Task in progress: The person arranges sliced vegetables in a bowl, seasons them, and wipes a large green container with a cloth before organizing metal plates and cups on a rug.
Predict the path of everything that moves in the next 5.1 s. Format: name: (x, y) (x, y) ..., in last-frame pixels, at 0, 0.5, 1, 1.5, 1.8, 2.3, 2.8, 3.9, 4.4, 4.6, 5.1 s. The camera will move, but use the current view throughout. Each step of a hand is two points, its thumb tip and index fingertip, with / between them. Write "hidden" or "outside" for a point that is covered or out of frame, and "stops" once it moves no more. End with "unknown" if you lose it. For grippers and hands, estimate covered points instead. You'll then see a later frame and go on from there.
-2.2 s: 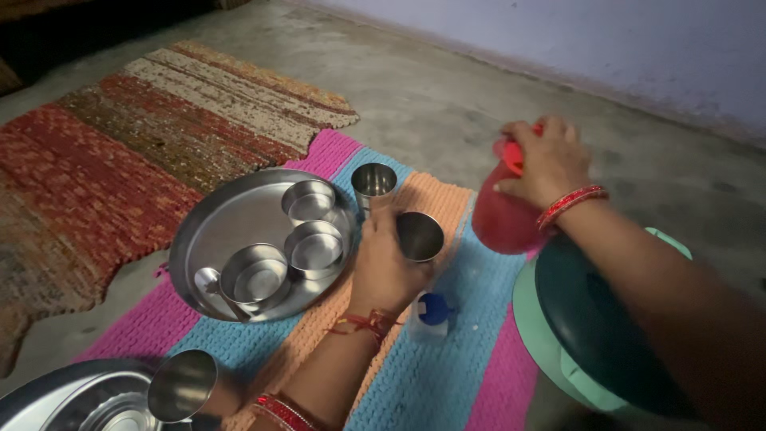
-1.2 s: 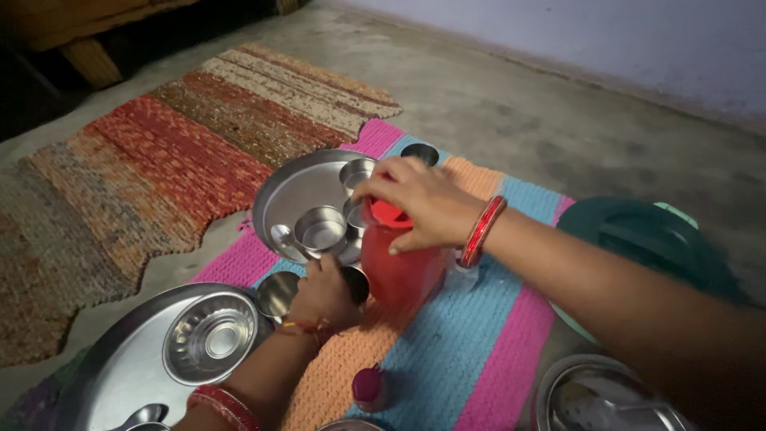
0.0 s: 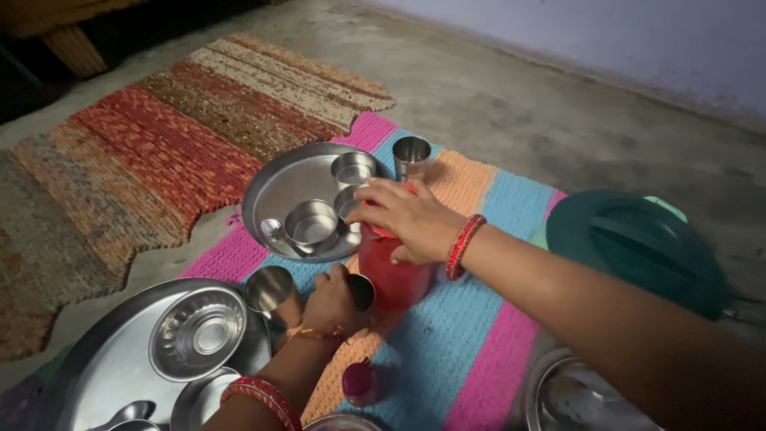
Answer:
red plastic jug: (393, 261) (394, 246) stops
small shaker with blue cap: (456, 263) (456, 263) (454, 255) (465, 187) (464, 174) (455, 184) (455, 192) stops
spice shaker with pink cap: (361, 383) (361, 383) hidden hidden hidden hidden hidden (346, 389) (231, 397) outside outside
left hand: (374, 326)/(342, 276) (397, 319)/(358, 282) (451, 306)/(443, 249) (502, 281)/(476, 223) (508, 259)/(473, 217) (499, 245)/(469, 206) (481, 257)/(463, 205) (361, 418)/(350, 385) (253, 429)/(224, 413) outside outside
right hand: (400, 267)/(349, 219) (450, 263)/(443, 178) (461, 269)/(454, 234) (473, 189)/(465, 161) (464, 174)/(470, 149) (456, 182)/(456, 161) (460, 187)/(460, 184) (363, 400)/(332, 349) (252, 404)/(208, 372) outside outside

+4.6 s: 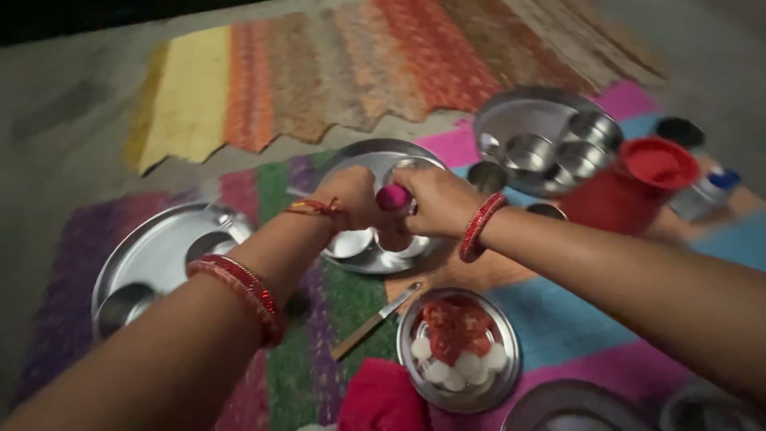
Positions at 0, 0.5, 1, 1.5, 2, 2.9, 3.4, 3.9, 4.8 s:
spice shaker with pink cap: (395, 213) (312, 260) (307, 285) (297, 283) (287, 282) stops
knife with wooden handle: (375, 322) (375, 322) (375, 322) (375, 322) (401, 298) (403, 301) (376, 322) (429, 293) (598, 310)
small steel plate of sliced vegetables: (458, 348) (458, 348) (458, 348) (458, 348) (458, 348) (472, 321) (466, 306) stops
left hand: (400, 233)/(364, 219) (305, 288)/(291, 265) (295, 302)/(291, 280) (333, 275)/(331, 248) (390, 315)/(390, 309) (412, 307)/(412, 303) (358, 351)/(351, 338) (434, 332)/(426, 316) (489, 261)/(487, 256)
right hand: (402, 220)/(397, 195) (302, 276)/(278, 240) (296, 302)/(297, 270) (340, 259)/(338, 246) (488, 288)/(483, 283) (522, 293)/(517, 287) (389, 319)/(390, 309) (430, 306)/(443, 322) (531, 282)/(544, 297)

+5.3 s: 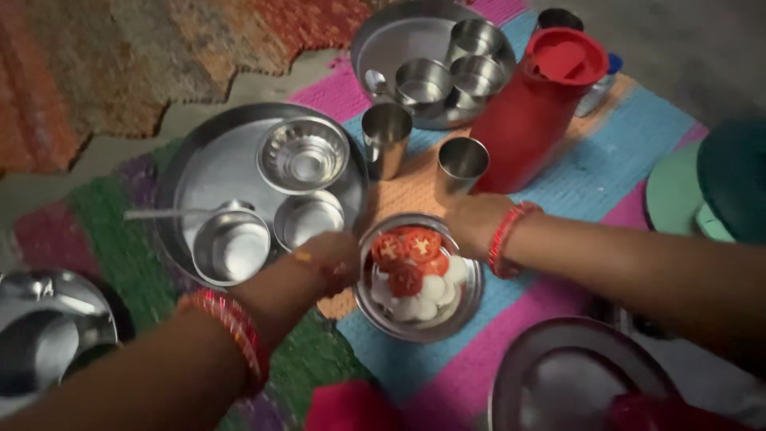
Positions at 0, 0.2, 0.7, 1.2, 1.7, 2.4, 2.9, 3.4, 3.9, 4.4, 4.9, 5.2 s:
knife with wooden handle: (532, 244) (522, 238) (501, 227) (519, 241) (538, 255) stops
tomato slice: (421, 244) (421, 244) (421, 244) (432, 250) (436, 251) (440, 242) (424, 238) (432, 243) (443, 236) (429, 247) (447, 236) (448, 237)
left hand: (351, 278)/(347, 273) (335, 304)/(330, 305) (362, 253)/(357, 248) (372, 244)/(393, 220) (390, 238)/(409, 220) (387, 243)/(414, 216) (395, 266)/(411, 235) (419, 250)/(426, 236) (424, 251)/(436, 237) (401, 264)/(419, 261) (404, 280)/(430, 263) (411, 276)/(426, 258)
right hand: (455, 239)/(465, 231) (466, 243)/(469, 236) (481, 259)/(488, 259) (451, 260)/(425, 226) (452, 265)/(435, 229) (453, 253)/(440, 216) (438, 251)/(434, 242) (437, 245)/(443, 235) (444, 236)/(450, 229) (434, 272)/(444, 267) (462, 285)/(447, 265) (451, 299)/(447, 268)

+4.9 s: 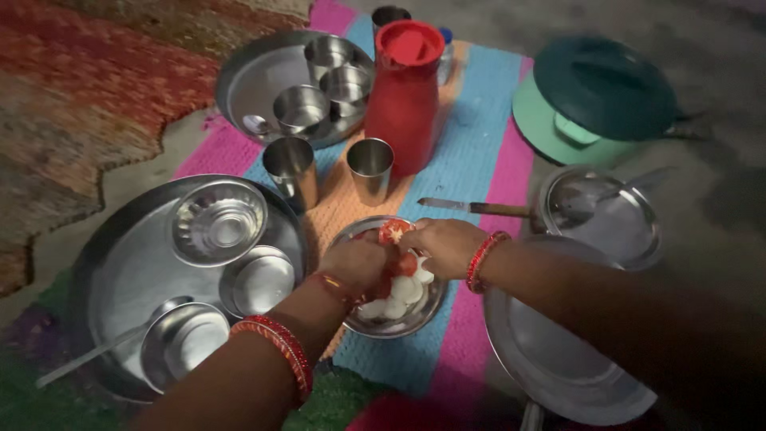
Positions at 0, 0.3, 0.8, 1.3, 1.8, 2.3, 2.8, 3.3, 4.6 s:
spice shaker with pink cap: hidden hidden hidden hidden hidden hidden outside (291, 347) (375, 231)
left hand: (379, 288)/(394, 262) (383, 282)/(387, 261) (382, 282)/(387, 271) (368, 282)/(367, 266) (336, 277)/(339, 269) (330, 281)/(332, 277) (262, 299)/(274, 290) (283, 292)/(304, 284) (383, 252)/(373, 215)
right hand: (429, 265)/(408, 255) (425, 282)/(410, 259) (404, 269)/(376, 236) (402, 268)/(386, 241) (368, 301)/(386, 269) (353, 310)/(358, 266) outside (280, 390)/(267, 352) (364, 278)/(366, 175)

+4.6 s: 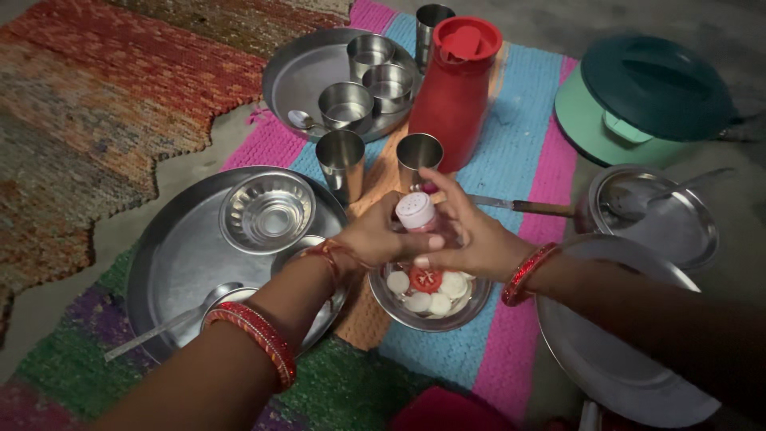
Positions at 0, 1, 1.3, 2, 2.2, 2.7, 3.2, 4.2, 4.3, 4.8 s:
spice shaker with pink cap: (424, 221) (394, 248) (407, 233) (431, 230) (428, 233) (437, 240) (399, 239) (433, 205) (418, 221) (424, 202)
left hand: (435, 241)/(421, 205) (343, 283)/(348, 266) (340, 273)/(348, 259) (341, 273)/(354, 263) (361, 266)/(372, 262) (347, 270)/(353, 263) (349, 270)/(352, 263) (346, 263)/(352, 260) (349, 262)/(352, 257) (358, 263)/(363, 262)
right hand: (421, 265)/(423, 164) (420, 246)/(378, 247) (416, 256)/(366, 256) (438, 258)/(390, 259) (442, 254)/(391, 251) (442, 241)/(396, 227) (422, 252)/(374, 253) (443, 218)/(406, 185) (431, 228)/(383, 230) (418, 229)/(386, 208)

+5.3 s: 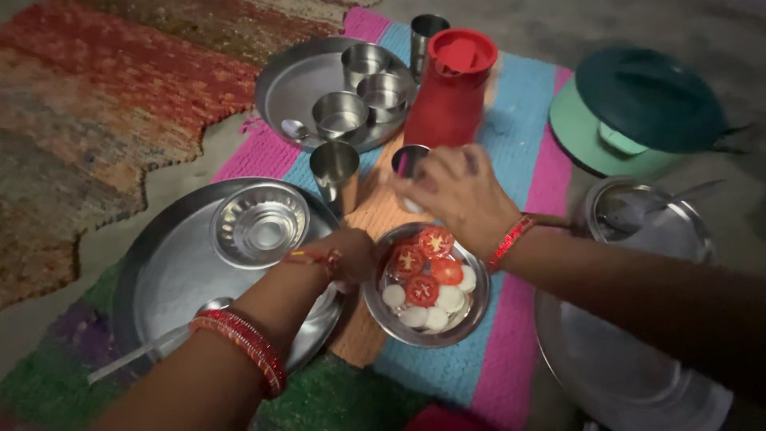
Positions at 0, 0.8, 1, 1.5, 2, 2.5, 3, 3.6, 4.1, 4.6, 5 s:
spice shaker with pink cap: (419, 194) (439, 227) (435, 226) (406, 222) (385, 218) (398, 244) (398, 194) (414, 186) (526, 184) (496, 172) (502, 171)
left hand: (352, 281)/(349, 277) (366, 279)/(371, 279) (358, 286)/(360, 284) (349, 282)/(354, 275) (364, 264)/(371, 250) (365, 287)/(356, 270) (398, 223)/(399, 188) (423, 192)/(409, 158) (450, 194)/(445, 191) (455, 228)/(452, 221) (461, 234)/(458, 228)
right hand: (435, 204)/(385, 178) (453, 229)/(408, 214) (445, 225)/(409, 202) (417, 225)/(375, 197) (402, 227)/(360, 200) (414, 250)/(369, 233) (395, 224)/(423, 135) (417, 208)/(413, 152) (517, 199)/(516, 158) (488, 174)/(500, 145) (505, 177)/(505, 135)

